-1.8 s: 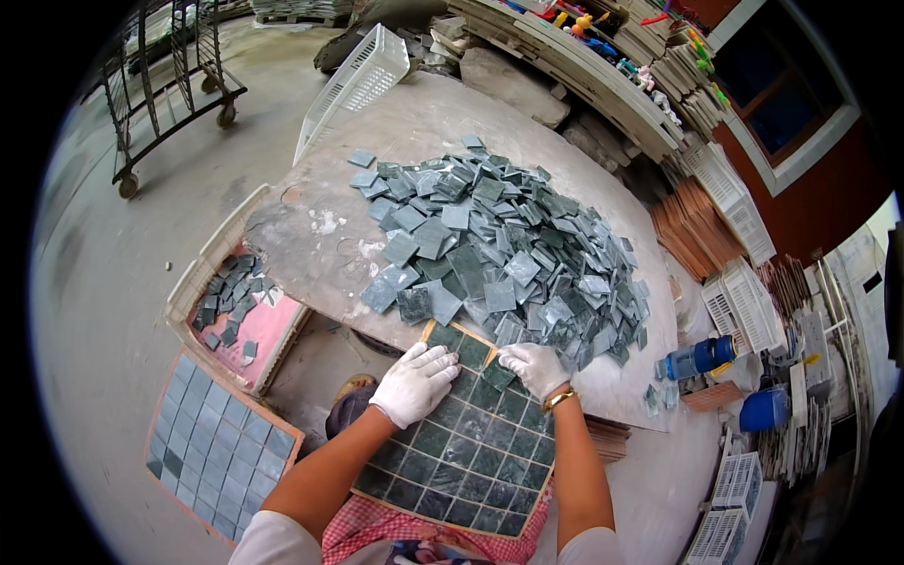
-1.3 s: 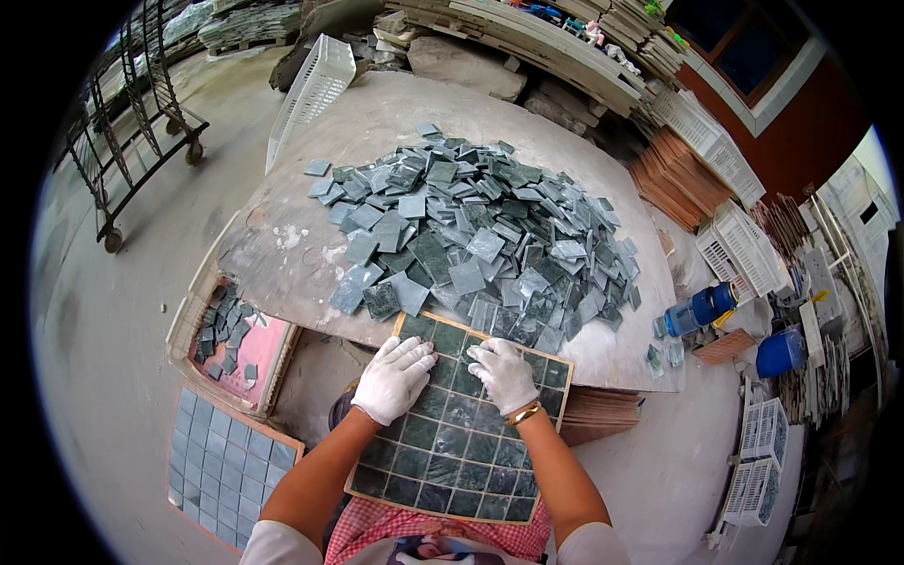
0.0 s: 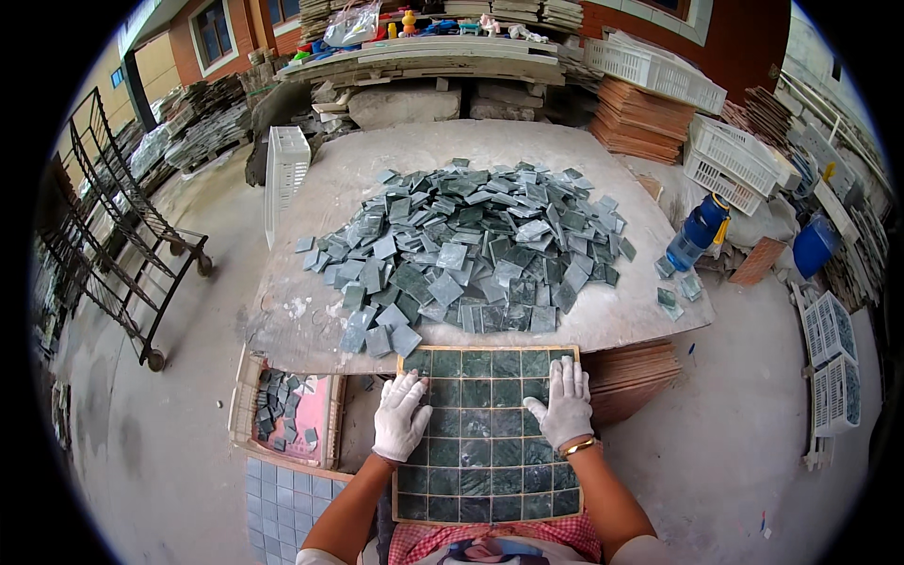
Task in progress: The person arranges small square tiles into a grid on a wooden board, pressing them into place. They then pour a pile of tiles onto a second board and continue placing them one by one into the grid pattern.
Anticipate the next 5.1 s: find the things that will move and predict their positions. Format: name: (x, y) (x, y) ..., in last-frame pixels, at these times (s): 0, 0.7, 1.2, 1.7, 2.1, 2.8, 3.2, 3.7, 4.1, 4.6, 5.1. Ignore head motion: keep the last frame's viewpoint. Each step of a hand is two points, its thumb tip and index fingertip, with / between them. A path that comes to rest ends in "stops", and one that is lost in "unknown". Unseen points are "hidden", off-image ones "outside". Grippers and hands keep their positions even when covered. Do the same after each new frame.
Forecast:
left hand: (425, 410)/(424, 383) (409, 329)/(402, 303) (551, 421)/(540, 379) (424, 386)/(406, 354) (407, 390)/(388, 359) (528, 485)/(523, 445) (469, 469)/(449, 429) (413, 486)/(384, 452) (385, 480)/(387, 456) (355, 466)/(365, 452) (483, 508)/(476, 469)
right hand: (525, 404)/(555, 366) (437, 431)/(441, 386) (571, 397)/(584, 380) (579, 391)/(593, 373) (452, 402)/(461, 361) (509, 420)/(525, 383) (556, 428)/(584, 398) (580, 446)/(606, 420) (434, 520)/(429, 477) (500, 513)/(502, 472) (606, 456)/(625, 431)

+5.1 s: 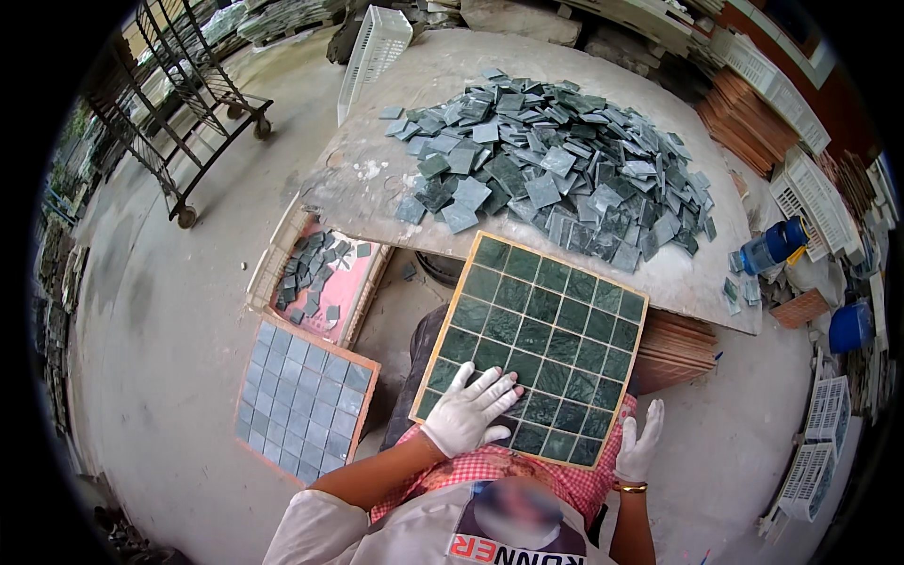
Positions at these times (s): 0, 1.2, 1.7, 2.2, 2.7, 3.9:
small dark green square tile: (631, 307) (628, 308) (626, 309) (631, 310) (642, 326) (546, 359)
left hand: (506, 432)/(515, 387) (519, 354)/(524, 309) (519, 356)/(523, 311) (525, 355)/(526, 313) (528, 355)/(528, 313) (523, 356)/(533, 358)
right hand: (632, 421)/(657, 403) (634, 307)/(634, 300) (615, 317)/(627, 291) (625, 308)/(629, 297) (653, 324)/(653, 311) (579, 368)/(582, 355)

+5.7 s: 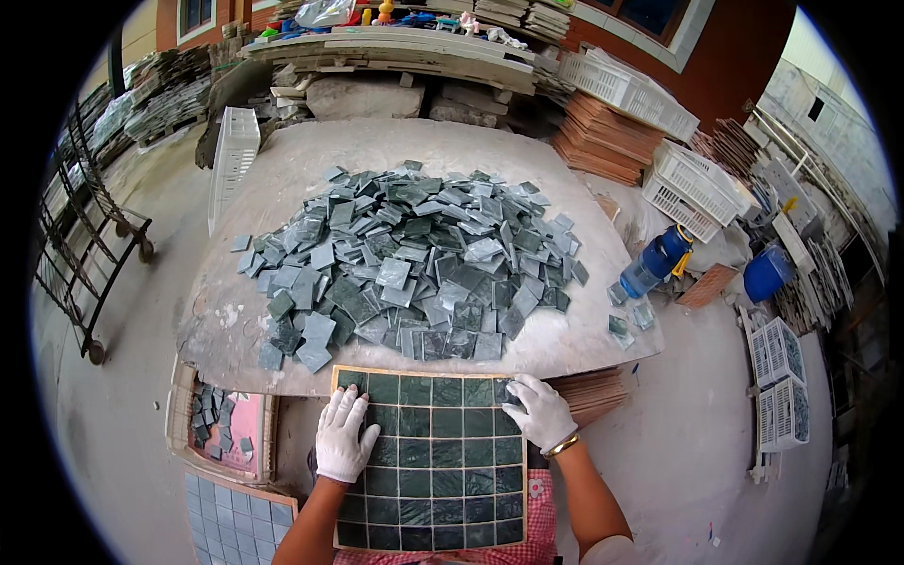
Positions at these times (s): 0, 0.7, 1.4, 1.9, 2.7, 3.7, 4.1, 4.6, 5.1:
wooden grid tray of green tiles: (431, 463) (429, 464) (429, 463) (430, 462) (430, 461) (446, 434) (425, 456) stops
left hand: (373, 428)/(364, 397) (369, 426)/(360, 397) (365, 429)/(358, 399) (367, 425)/(359, 396) (409, 432)/(387, 392) (377, 442)/(355, 405) (347, 509)/(318, 472) (280, 528)/(249, 515) (330, 498)/(302, 475)
right hand: (508, 407)/(513, 388) (494, 384)/(514, 357) (491, 403)/(520, 370) (464, 420)/(481, 383) (513, 434)/(538, 411) (482, 443)/(514, 420) (492, 449)/(520, 423) (553, 434)/(556, 418) (566, 439)/(564, 428)

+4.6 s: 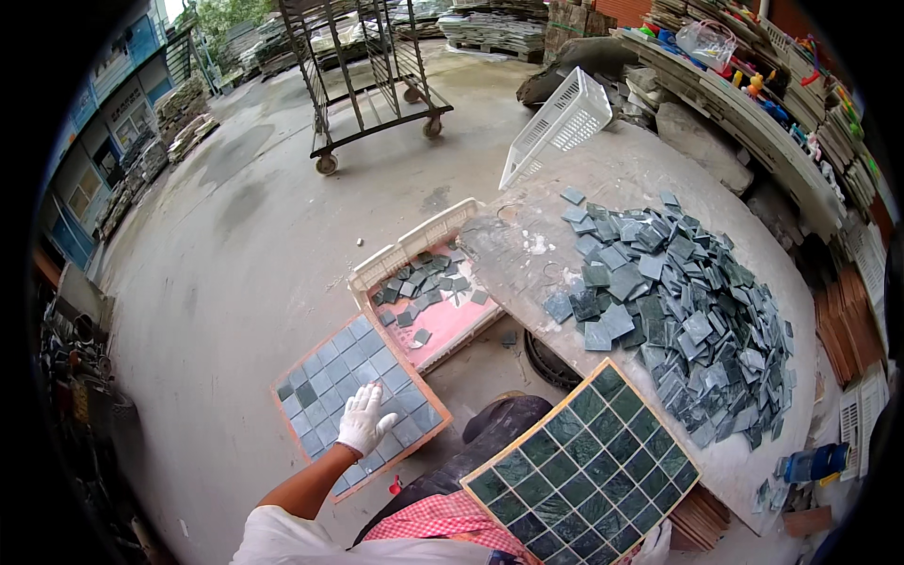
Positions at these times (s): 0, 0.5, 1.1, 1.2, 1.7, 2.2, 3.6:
square orange board: hidden hidden (645, 533) (648, 529) (641, 537) outside (568, 468)
left hand: (397, 419)/(380, 387) (473, 437)/(469, 402) (450, 416)/(447, 411) (452, 413)/(448, 407) (458, 410)/(454, 400) (446, 393)/(448, 377) (488, 433)/(471, 436)
right hand: (657, 531)/(667, 521) (653, 542)/(658, 534) (672, 536)/(660, 537) (674, 531)/(663, 534) (659, 540)/(652, 550) outside (601, 552)/(591, 555)

